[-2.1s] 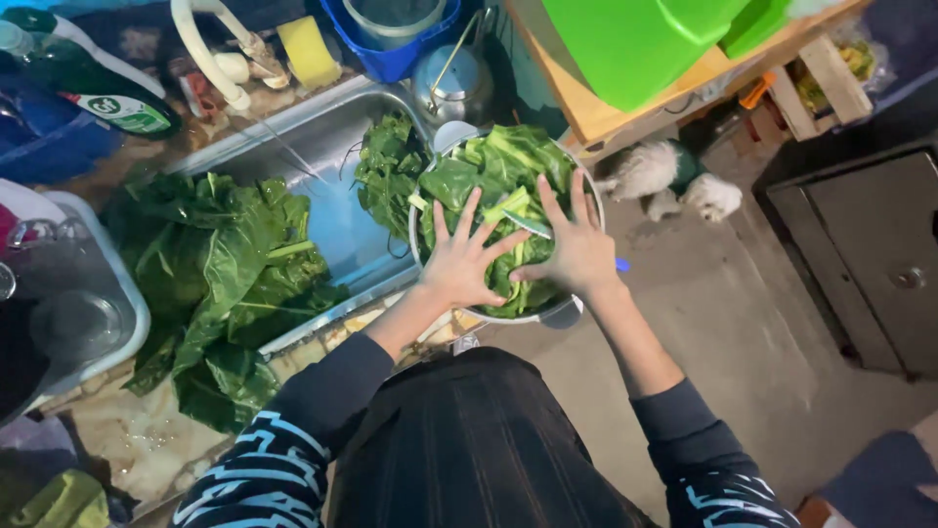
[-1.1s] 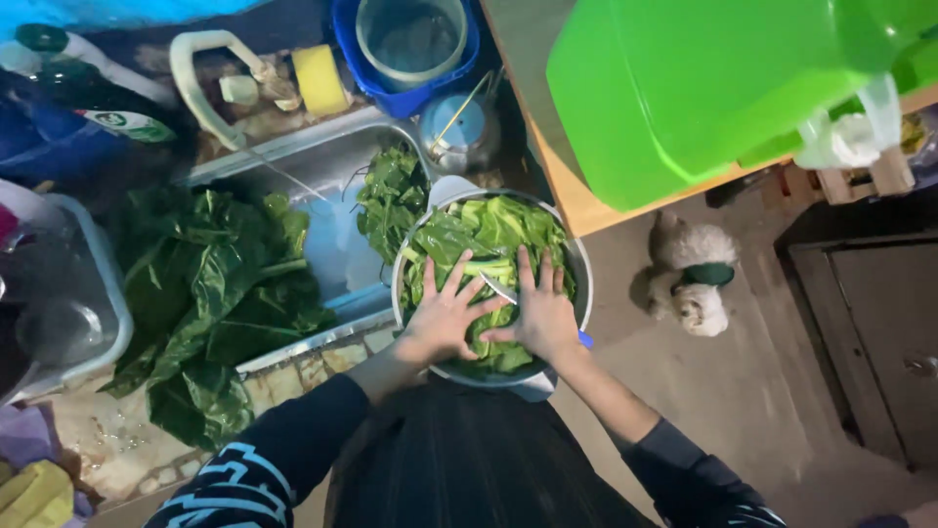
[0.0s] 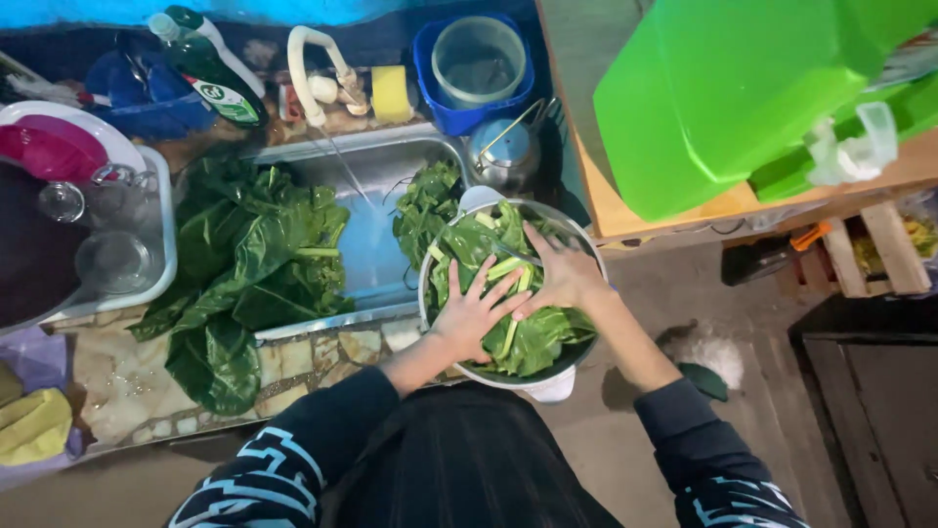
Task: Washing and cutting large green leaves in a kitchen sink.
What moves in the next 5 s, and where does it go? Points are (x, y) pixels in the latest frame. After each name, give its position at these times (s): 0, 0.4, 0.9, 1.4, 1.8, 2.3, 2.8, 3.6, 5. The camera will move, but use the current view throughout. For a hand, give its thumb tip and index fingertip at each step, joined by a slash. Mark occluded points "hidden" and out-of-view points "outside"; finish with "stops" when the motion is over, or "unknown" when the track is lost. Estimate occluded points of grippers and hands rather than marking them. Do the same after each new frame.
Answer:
blue-handled knife: (525, 258) (524, 253) hidden hidden hidden hidden hidden hidden (303, 291)
left hand: (483, 363)/(529, 291) (482, 363)/(526, 292) (481, 358)/(529, 285) (478, 360)/(523, 291) (433, 345)/(511, 283) (439, 330)/(512, 290) (439, 323)/(487, 287) (453, 324)/(485, 227) (286, 295)/(275, 264)
right hand: (520, 321)/(530, 221) (521, 312)/(528, 220) (544, 326)/(572, 256) (531, 321)/(555, 276) (537, 314)/(558, 263) (499, 324)/(552, 252) (496, 326)/(552, 258) (494, 327)/(549, 261) (346, 306)/(324, 281)

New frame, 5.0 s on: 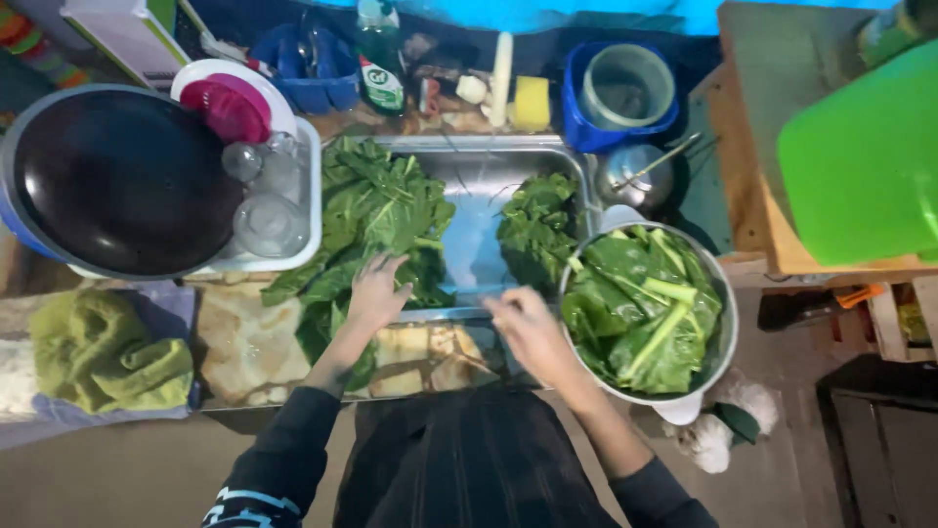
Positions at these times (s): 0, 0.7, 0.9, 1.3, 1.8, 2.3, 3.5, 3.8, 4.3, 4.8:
blue-handled knife: (484, 301) (459, 321) (464, 330) (474, 347) stops
ragged green leaf: hidden hidden (362, 153) (417, 178) (459, 170) (426, 172) (459, 178) (458, 174) (457, 177) (468, 164)
left hand: (410, 287)/(404, 254) (379, 189)/(382, 179) (379, 148)/(376, 147) (391, 158)/(397, 157) (355, 202)/(359, 178) (399, 170)/(391, 164) (439, 174)/(448, 175) (452, 173)/(457, 176) (444, 171)/(455, 169) (474, 161)/(458, 151)
right hand: (505, 318)/(492, 291) (473, 336)/(465, 320) (460, 272)/(454, 259) (433, 169)/(427, 170) (449, 168)/(455, 166) (456, 177)/(461, 173) (458, 165)/(461, 159) (457, 157)/(466, 165) (456, 161)/(456, 163) (466, 153)/(466, 161)

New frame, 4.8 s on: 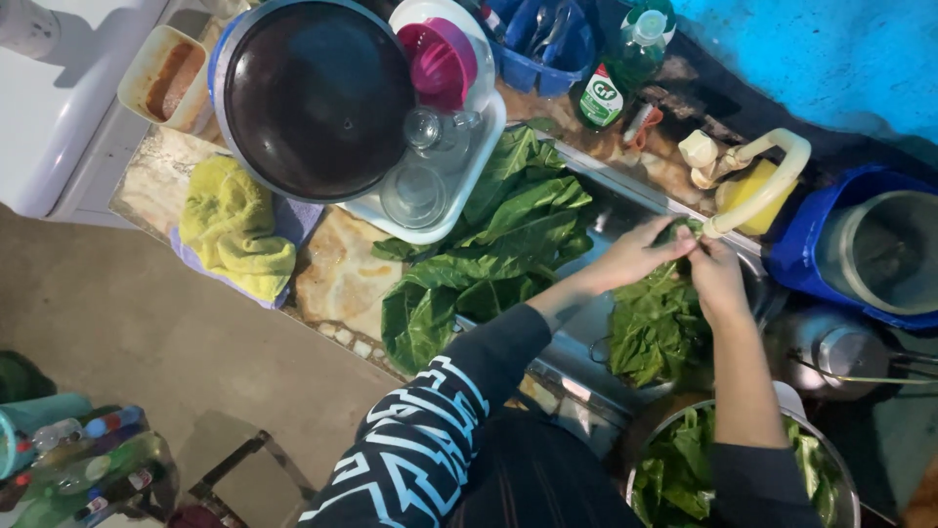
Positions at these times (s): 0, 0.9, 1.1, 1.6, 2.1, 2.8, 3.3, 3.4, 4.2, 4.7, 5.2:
ragged green leaf: (677, 239) (643, 251) (633, 254) (659, 264) (696, 265) (688, 258) (668, 270) (670, 268) (665, 259) (673, 269) (652, 261)
left hand: (688, 244)/(673, 214) (647, 231)/(625, 217) (627, 223)/(631, 223) (670, 249)/(677, 244) (672, 273)/(677, 273) (641, 255)/(650, 256) (657, 232)/(674, 246) (659, 248)/(671, 250) (666, 252)/(671, 248) (657, 282)/(662, 261) (616, 239)/(635, 246)
right hand: (685, 230)/(676, 234) (664, 257)/(670, 254) (668, 263)/(671, 250) (680, 243)/(675, 233) (755, 226)/(740, 219) (790, 234)/(764, 218) (733, 249)/(703, 242) (733, 253)/(708, 248) (699, 233)/(684, 227) (708, 241)/(697, 227) (686, 250)/(693, 234)

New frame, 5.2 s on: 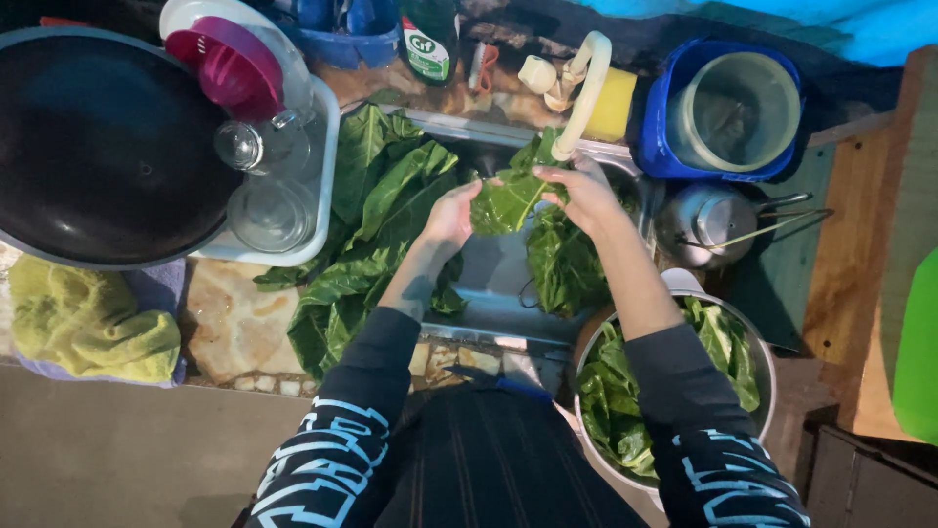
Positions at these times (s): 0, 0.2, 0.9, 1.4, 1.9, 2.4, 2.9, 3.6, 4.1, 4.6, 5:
ragged green leaf: (516, 191) (518, 189) (514, 189) (494, 183) (476, 193) (471, 195) (467, 195) (472, 192) (482, 189) (519, 191) (552, 193)
left hand: (477, 182)/(498, 182) (468, 171)/(503, 179) (494, 181)/(497, 173) (455, 168)/(462, 162) (444, 168)/(475, 167) (446, 196)/(442, 162) (443, 206)/(436, 159) (450, 220)/(446, 160) (408, 190)/(449, 167) (478, 197)/(500, 178) (468, 207)/(486, 202)
right hand: (539, 169)/(541, 151) (545, 160)/(549, 146) (539, 167)/(524, 163) (546, 163)/(538, 149) (509, 206)/(499, 179) (517, 210)/(499, 197) (511, 209)/(503, 193) (520, 204)/(514, 173) (540, 176)/(528, 168) (514, 192)/(524, 162) (556, 184)/(554, 177)

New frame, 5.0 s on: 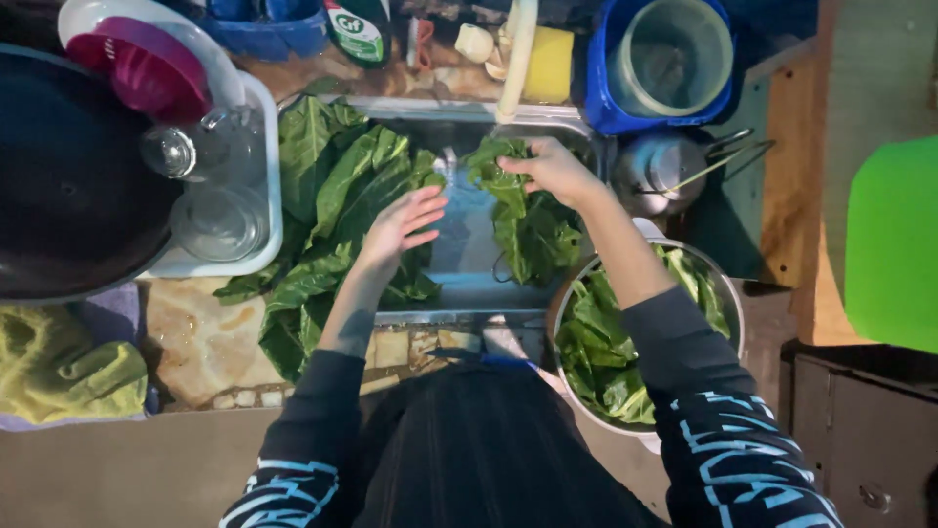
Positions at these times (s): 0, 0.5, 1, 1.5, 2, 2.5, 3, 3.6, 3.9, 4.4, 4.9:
ragged green leaf: (498, 172) (514, 162) (547, 196) (534, 196) hidden hidden hidden hidden hidden hidden hidden
small green leaf piece: hidden hidden hidden hidden hidden (399, 148) (478, 148) (468, 149) (465, 150) (477, 146) (477, 130)
left hand: (415, 197)/(434, 190) (397, 209)/(420, 200) (383, 216)/(408, 208) (379, 228)/(400, 219) (336, 200)/(300, 178) (322, 216)/(295, 201) (462, 184)/(467, 141) (450, 147)/(459, 140) (444, 146)/(451, 134) (465, 120)/(470, 140) (477, 157)/(476, 144)
right hand: (499, 162)/(497, 155) (531, 149)/(523, 156) (557, 176)/(574, 172) (557, 202)/(575, 168) (490, 201)/(481, 184) (400, 158)/(401, 144) (486, 150)/(473, 125) (485, 139)/(484, 140) (479, 137)/(492, 142) (472, 142)/(485, 130) (474, 131)/(479, 129)

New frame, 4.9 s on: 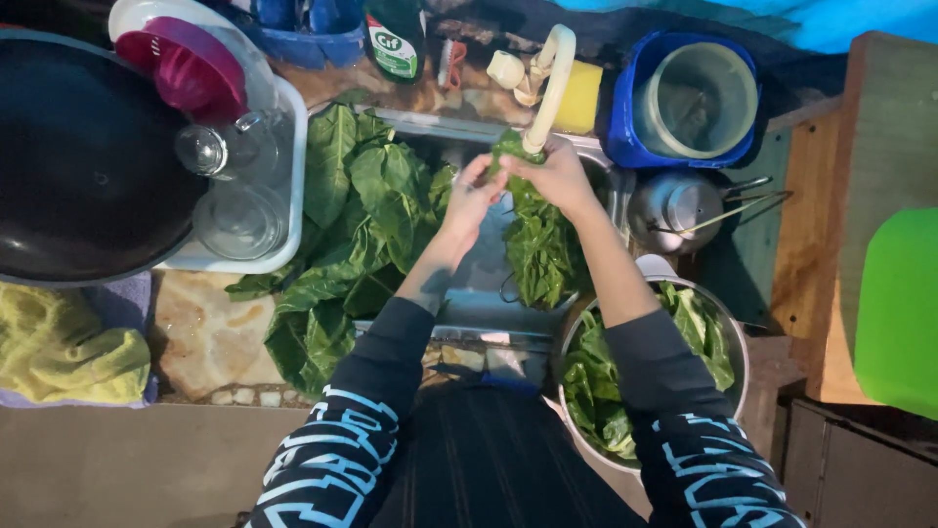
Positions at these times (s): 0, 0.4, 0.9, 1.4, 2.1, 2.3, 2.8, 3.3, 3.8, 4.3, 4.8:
small green leaf piece: (511, 151) (526, 162) (596, 225) hidden hidden hidden hidden hidden hidden hidden hidden
broad green leaf: (388, 191) (388, 191) (463, 212) (444, 208) (420, 197) (390, 199) (411, 214) (409, 213) (364, 192) (406, 230) (431, 249)
left hand: (507, 176)/(506, 164) (500, 172)/(503, 171) (406, 198)/(368, 166) (396, 174)/(390, 169) (475, 175)/(470, 171) (470, 169)/(469, 163) (455, 162)/(454, 161) (426, 165)/(432, 155) (426, 164)/(431, 153) (479, 175)/(479, 149) (503, 172)/(496, 159)
right hand: (508, 152)/(512, 150) (536, 154)/(536, 149) (618, 245)/(618, 226) (667, 405)/(681, 366) (498, 198)/(512, 156) (449, 141)/(471, 109) (460, 161)/(468, 130) (480, 175)/(495, 146) (484, 160)/(490, 154) (485, 132)/(491, 137) (483, 158)/(495, 148)

